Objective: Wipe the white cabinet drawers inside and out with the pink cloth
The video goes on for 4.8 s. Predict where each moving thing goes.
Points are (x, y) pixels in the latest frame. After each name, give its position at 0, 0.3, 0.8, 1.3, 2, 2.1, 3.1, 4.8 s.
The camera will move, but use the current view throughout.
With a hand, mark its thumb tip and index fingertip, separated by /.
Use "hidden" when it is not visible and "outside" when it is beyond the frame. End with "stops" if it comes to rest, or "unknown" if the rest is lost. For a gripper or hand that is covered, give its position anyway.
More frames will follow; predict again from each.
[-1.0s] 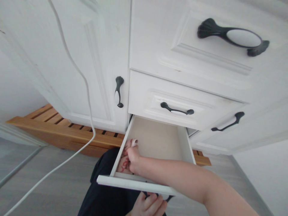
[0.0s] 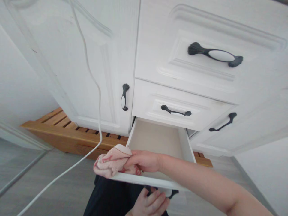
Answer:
pink patterned cloth: (115, 161) (166, 181) (233, 211) (198, 151) (150, 126) (141, 125) (185, 146) (169, 144)
white drawer with black handle: (157, 178) (154, 176) (159, 172) (162, 137) (162, 133) stops
left hand: (162, 200)/(168, 202) (162, 203)/(167, 201) (163, 197)/(166, 194) (158, 154)/(166, 144) (155, 165)/(157, 152) (159, 173)/(161, 163) (159, 176)/(160, 179) (158, 174)/(160, 178)
right hand: (123, 173)/(113, 168) (173, 183)/(165, 176) outside (199, 151)/(207, 144) (147, 131)/(142, 123) (139, 130)/(133, 122) (194, 149)/(186, 141) (174, 145)/(165, 141)

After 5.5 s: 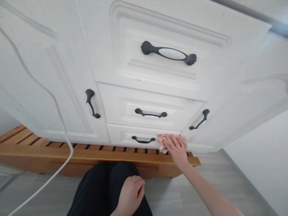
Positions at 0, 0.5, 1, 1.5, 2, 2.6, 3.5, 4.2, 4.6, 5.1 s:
pink patterned cloth: (169, 143) (134, 152) (147, 152) (187, 183) (168, 187) (182, 204) (187, 194) (192, 202) (196, 202) (201, 203)
left hand: (142, 184)/(145, 189) (142, 185)/(145, 187) (140, 185)/(143, 189) (147, 186)/(149, 182) (167, 190)/(165, 174) (158, 187)/(164, 183) (163, 184)/(166, 184) (157, 175)/(160, 173) (162, 193)/(162, 186) (160, 176)/(160, 179)
right hand: (169, 147)/(164, 140) (133, 156)/(128, 149) (145, 153)/(139, 148) (189, 184)/(188, 176) (174, 203)/(170, 190) (201, 193)/(201, 198) (210, 187)/(204, 187) (222, 188)/(208, 190) unknown

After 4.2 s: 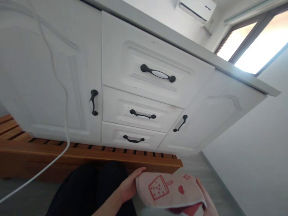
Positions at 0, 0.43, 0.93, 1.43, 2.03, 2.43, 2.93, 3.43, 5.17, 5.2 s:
pink patterned cloth: (170, 191) (173, 190) (176, 189) (165, 199) (169, 193) (173, 193) (165, 201) (168, 200) (169, 194) (169, 195)
left hand: (142, 170)/(146, 169) (145, 189)/(146, 184) (145, 175)/(145, 178) (145, 170)/(148, 174) (146, 189)/(153, 178) (147, 185)/(151, 178) (141, 184)/(147, 177) (141, 183)/(145, 182) (141, 181)/(144, 180) (141, 180)/(144, 180)

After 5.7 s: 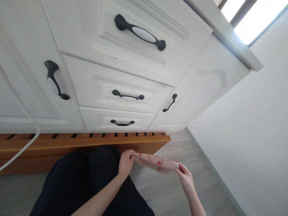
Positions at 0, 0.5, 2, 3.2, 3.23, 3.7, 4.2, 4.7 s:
pink patterned cloth: (155, 162) (157, 163) (140, 156) (143, 170) (144, 170) (148, 170) (137, 163) (142, 169)
left hand: (132, 156)/(135, 155) (133, 156)/(136, 154) (139, 158)/(141, 160) unknown
right hand: (176, 167)/(176, 161) (179, 164)/(178, 161) (143, 160)/(141, 158) (148, 167)/(143, 165) (148, 167)/(143, 165) (157, 166)/(154, 164) (135, 176)/(130, 174) (158, 161)/(146, 167)

